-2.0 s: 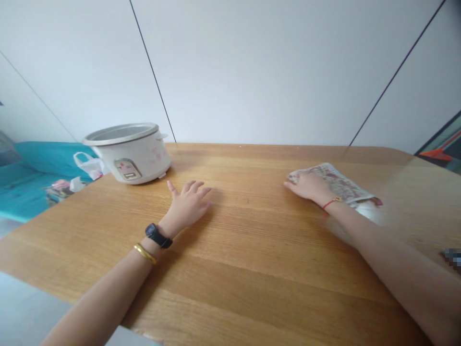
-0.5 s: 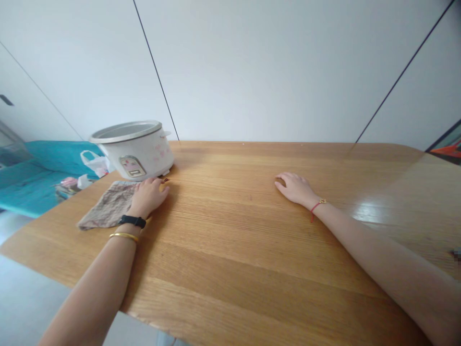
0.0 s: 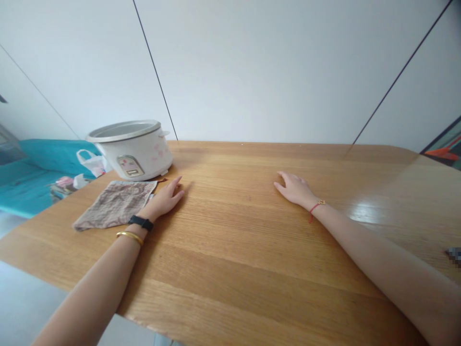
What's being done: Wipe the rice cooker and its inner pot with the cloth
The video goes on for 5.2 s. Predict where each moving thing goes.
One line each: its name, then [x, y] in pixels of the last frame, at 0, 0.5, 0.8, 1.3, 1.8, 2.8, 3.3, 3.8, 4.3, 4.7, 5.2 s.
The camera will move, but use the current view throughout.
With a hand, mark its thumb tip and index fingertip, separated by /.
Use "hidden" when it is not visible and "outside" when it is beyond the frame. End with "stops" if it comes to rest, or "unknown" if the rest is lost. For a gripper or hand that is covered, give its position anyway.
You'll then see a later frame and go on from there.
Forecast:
left hand: [184, 192]/[180, 177] [185, 194]/[185, 187] [184, 194]/[184, 186] [184, 194]/[183, 184] [184, 194]/[181, 179] [184, 194]/[181, 179] [185, 194]/[180, 178] [188, 190]/[186, 186] [188, 192]/[182, 179] [189, 193]/[184, 182] [191, 192]/[186, 186]

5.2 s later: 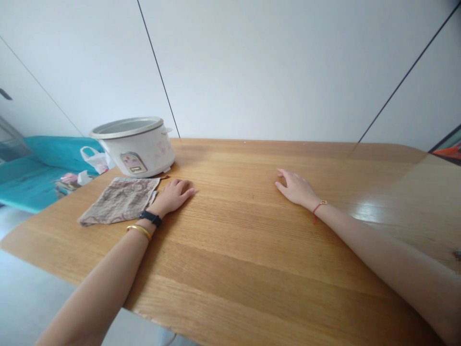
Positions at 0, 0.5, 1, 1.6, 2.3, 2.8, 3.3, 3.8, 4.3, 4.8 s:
left hand: [193, 190]/[188, 184] [190, 188]/[185, 177] [188, 188]/[183, 173] [189, 191]/[183, 175] [190, 191]/[187, 182] [190, 191]/[187, 184] [189, 191]/[187, 184] [189, 191]/[184, 178] stops
right hand: [277, 182]/[277, 170] [277, 182]/[275, 173] [275, 184]/[275, 171] [275, 185]/[273, 180] [276, 184]/[274, 178] [276, 184]/[274, 177] [276, 184]/[275, 177] [276, 184]/[274, 181] [276, 184]/[274, 181] [276, 184]/[274, 177]

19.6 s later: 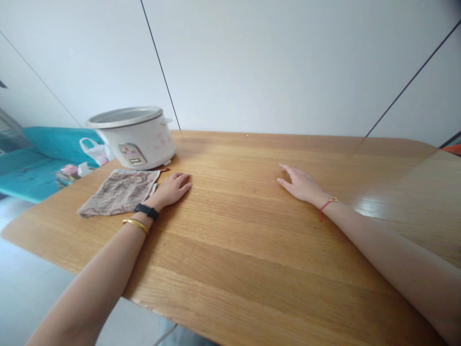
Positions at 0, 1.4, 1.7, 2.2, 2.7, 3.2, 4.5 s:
right hand: [279, 179]/[278, 166] [279, 179]/[276, 176] [279, 179]/[278, 167] [279, 179]/[277, 176] [279, 179]/[276, 176] [279, 178]/[276, 168] [279, 179]/[276, 173]

